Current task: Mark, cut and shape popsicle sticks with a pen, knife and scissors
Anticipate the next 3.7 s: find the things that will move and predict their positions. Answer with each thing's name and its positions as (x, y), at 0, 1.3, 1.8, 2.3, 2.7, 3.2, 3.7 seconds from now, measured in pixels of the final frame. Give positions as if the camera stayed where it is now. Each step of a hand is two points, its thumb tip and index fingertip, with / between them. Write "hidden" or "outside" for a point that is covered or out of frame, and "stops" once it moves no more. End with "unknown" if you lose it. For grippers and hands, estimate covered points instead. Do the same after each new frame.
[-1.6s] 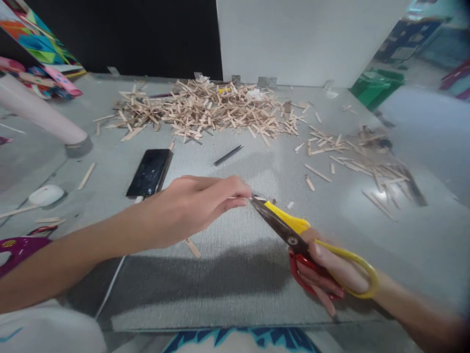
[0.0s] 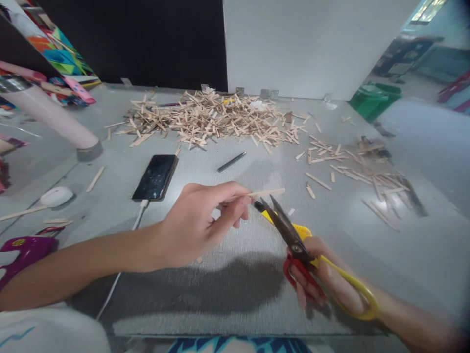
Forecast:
scissors with red and yellow handles: (300, 252) (296, 243) (294, 244) (304, 244) (299, 255) (294, 259) (291, 254)
wooden popsicle stick: (263, 193) (254, 195) (257, 191) (254, 187) (243, 200) (244, 205) (249, 210)
left hand: (248, 199)/(251, 213) (244, 196)/(244, 214) (252, 194)/(253, 209) (246, 191)/(255, 193) (249, 193)/(258, 202) (246, 193)/(246, 210) (246, 197)/(252, 206)
right hand: (317, 268)/(293, 266) (300, 232)/(311, 282) (294, 236)/(308, 285) (317, 250)/(303, 279) (313, 269)/(293, 275) (304, 271)/(293, 279) (288, 261)/(289, 269)

